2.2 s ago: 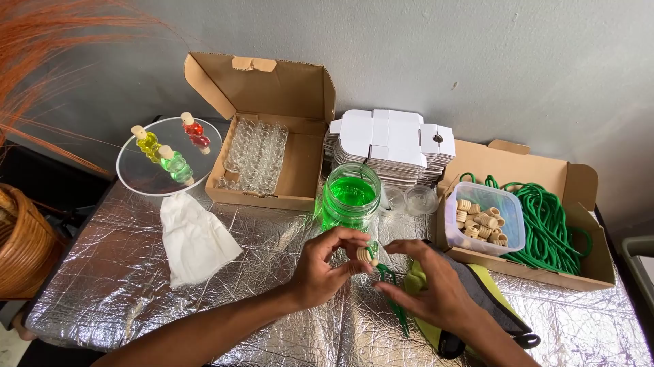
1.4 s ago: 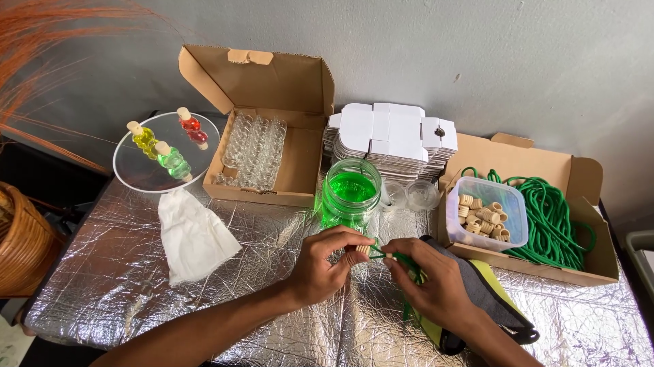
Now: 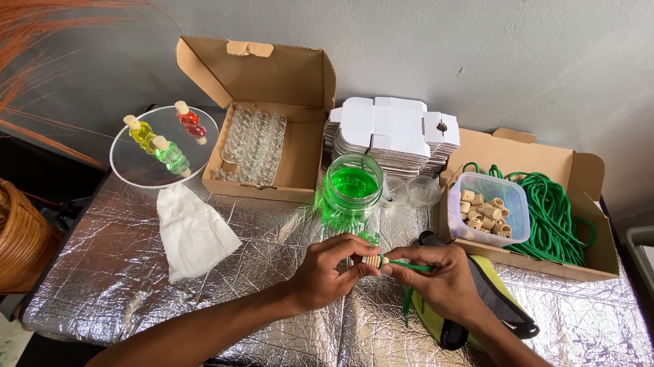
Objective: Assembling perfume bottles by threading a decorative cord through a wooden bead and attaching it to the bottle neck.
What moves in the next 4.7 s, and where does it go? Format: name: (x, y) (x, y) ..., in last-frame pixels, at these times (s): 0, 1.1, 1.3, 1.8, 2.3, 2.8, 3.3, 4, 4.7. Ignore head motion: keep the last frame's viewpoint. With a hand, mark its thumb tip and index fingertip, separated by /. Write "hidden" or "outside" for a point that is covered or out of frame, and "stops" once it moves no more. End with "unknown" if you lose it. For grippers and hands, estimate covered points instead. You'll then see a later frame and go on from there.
wooden cap with green cord and bead: (388, 262) (388, 261) (388, 261) (386, 266) (380, 244) (385, 256) (371, 263) (376, 267) (375, 260)
left hand: (379, 274)/(374, 254) (378, 267)/(372, 251) (379, 271)/(374, 253) (382, 279)/(381, 258) (343, 260)/(350, 248) (344, 280)/(355, 271) (374, 276)/(375, 246) (376, 267)/(381, 252) (370, 258)/(375, 246)
right hand: (386, 270)/(385, 261) (385, 268)/(387, 265) (384, 271)/(383, 264) (382, 278)/(379, 266) (438, 225)/(427, 223) (460, 220)/(452, 219) (399, 267)/(392, 255) (393, 267)/(392, 258) (400, 259)/(394, 248)

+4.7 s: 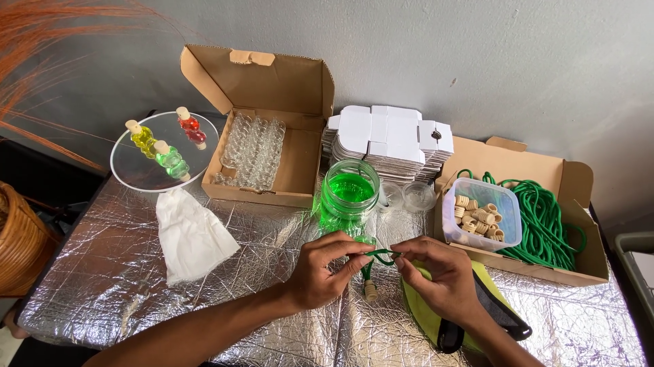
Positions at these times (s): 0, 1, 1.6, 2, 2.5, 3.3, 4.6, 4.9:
wooden cap with green cord and bead: (372, 263) (393, 256) (404, 233) (374, 250) (366, 270) (359, 278) (361, 289) (360, 291)
lime green and dark grey cloth: (463, 304) (463, 304) (463, 304) (463, 304) (463, 304) (463, 304) (441, 290) (508, 299)
left hand: (368, 260)/(372, 249) (375, 275)/(381, 257) (366, 252)/(372, 234) (368, 256)/(369, 233) (376, 278)/(373, 269) (328, 269)/(325, 267) (365, 252)/(373, 226) (366, 253)/(378, 218)
right hand: (396, 262)/(390, 251) (461, 232)/(462, 227) (510, 210)/(508, 207) (518, 217)/(520, 218) (385, 287)/(379, 269) (386, 267)/(367, 237) (444, 318)/(411, 285) (537, 315)/(491, 291)

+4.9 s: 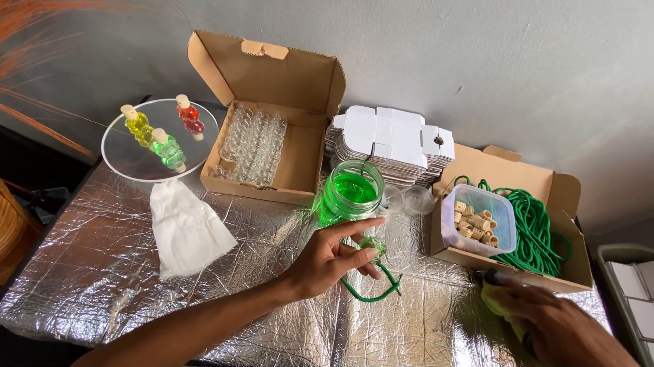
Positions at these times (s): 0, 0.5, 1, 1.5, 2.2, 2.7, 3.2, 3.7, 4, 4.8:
wooden cap with green cord and bead: (366, 293) (358, 294) (356, 290) (355, 289) (358, 289) (357, 293) (356, 296) (362, 314) (363, 290) (345, 292)
small glass bottle of green perfume: (373, 248) (377, 254) (370, 254) (375, 249) (373, 256) (381, 283) (381, 276) (382, 275) (382, 269) (377, 260)
lime green and dark grey cloth: (507, 304) (413, 287) (401, 276) (408, 276) (413, 277) (412, 288) (402, 301) (414, 313) (430, 288) (399, 294)
left hand: (374, 256)/(385, 220) (378, 260)/(391, 234) (376, 273)/(384, 238) (369, 262)/(382, 238) (372, 264)/(381, 252) (381, 303)/(373, 283) (379, 286)/(383, 281) (381, 284)/(389, 281) (373, 275)/(370, 283) (367, 266)/(378, 263)
right hand: (529, 319)/(485, 295) (414, 248)/(410, 241) (381, 273)/(384, 255) (384, 280)/(374, 271) (387, 286)/(377, 261) (374, 292)/(374, 263) (398, 284)/(383, 262) (412, 275)/(394, 270) (452, 244)/(463, 249) (420, 285)/(424, 242)

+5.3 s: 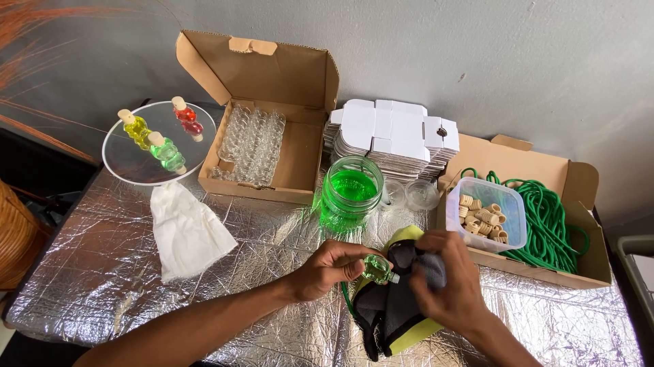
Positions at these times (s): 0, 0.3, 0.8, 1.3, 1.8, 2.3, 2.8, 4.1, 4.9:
wooden cap with green cord and bead: (346, 295) (346, 294) (345, 296) (345, 294) (343, 298) (347, 307) (350, 311) (340, 318) (335, 315)
small glass bottle of green perfume: (377, 268) (375, 264) (380, 260) hidden hidden hidden hidden (387, 269) (371, 255)
lime green and dark grey cloth: (399, 294) (398, 295) (392, 296) (394, 292) (393, 293) (392, 299) (399, 308) (403, 317) (382, 313)
left hand: (367, 269)/(384, 261) (369, 265)/(388, 260) (375, 264)/(378, 276) (372, 260)/(369, 281) (376, 275)/(380, 278) (379, 277)/(378, 289) (381, 285)/(390, 272) (382, 287)/(386, 252) (377, 274)/(367, 253)
right hand: (419, 271)/(420, 247) (411, 254)/(407, 242) (398, 270)/(394, 261) (387, 304)/(374, 284) (379, 282)/(385, 263) (393, 281)/(387, 265) (438, 279)/(417, 250) (401, 255)/(380, 271) (383, 280)/(380, 248)

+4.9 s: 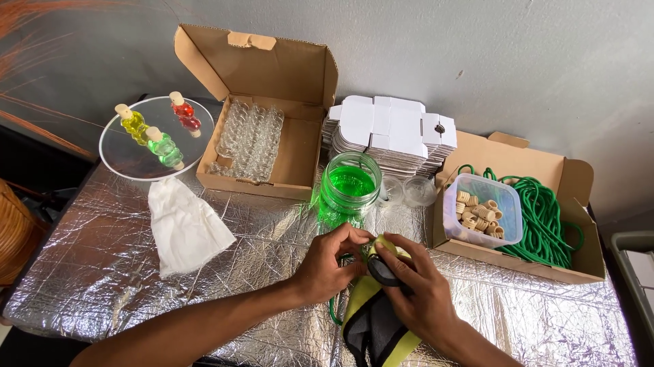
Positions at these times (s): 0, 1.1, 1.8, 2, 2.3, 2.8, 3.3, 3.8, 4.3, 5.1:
small glass bottle of green perfume: (369, 251) (363, 253) (365, 261) (362, 266) (365, 256) (370, 257) (355, 266) (359, 267) (369, 260) (369, 261)
left hand: (375, 270)/(365, 249) (371, 269)/(371, 246) (375, 283)/(380, 259) (372, 273)/(383, 259) (372, 272)/(381, 243) (377, 278)/(381, 250) (375, 275)/(381, 256) (371, 272)/(380, 253) (375, 275)/(380, 254) (370, 275)/(380, 249)
right hand: (381, 276)/(378, 244) (388, 288)/(369, 255) (392, 281)/(375, 247) (386, 301)/(364, 267) (385, 297)/(368, 264) (394, 285)/(377, 252) (380, 295)/(359, 264) (385, 300)/(359, 273) (395, 280)/(377, 246) (399, 302)/(369, 276)

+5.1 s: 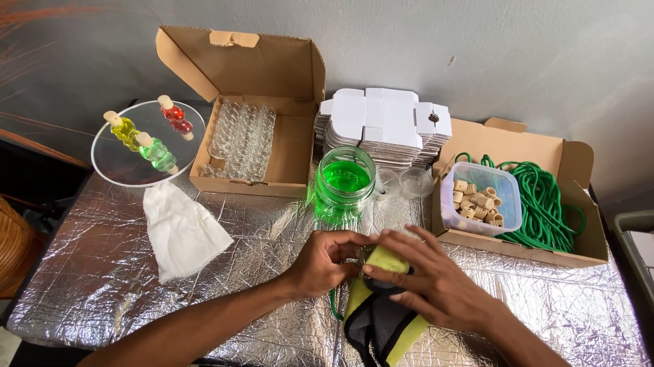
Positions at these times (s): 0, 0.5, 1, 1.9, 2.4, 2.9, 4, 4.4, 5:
small glass bottle of green perfume: (365, 256) (367, 254) (373, 256) (377, 260) (379, 262) (378, 268) (368, 264) hidden hidden
left hand: (367, 270)/(376, 244) (364, 264)/(374, 240) (369, 273)/(376, 241) (366, 268)/(381, 248) (371, 273)/(380, 250) (374, 267)/(358, 277) (377, 282)/(375, 223) (362, 273)/(373, 218) (360, 268)/(360, 223)
right hand: (396, 297)/(366, 271) (405, 276)/(382, 243) (438, 245)/(391, 255) (388, 278)/(392, 266) (388, 282)/(396, 265) (384, 287)/(399, 278) (391, 278)/(380, 262) (370, 295)/(358, 256) (377, 282)/(370, 246)

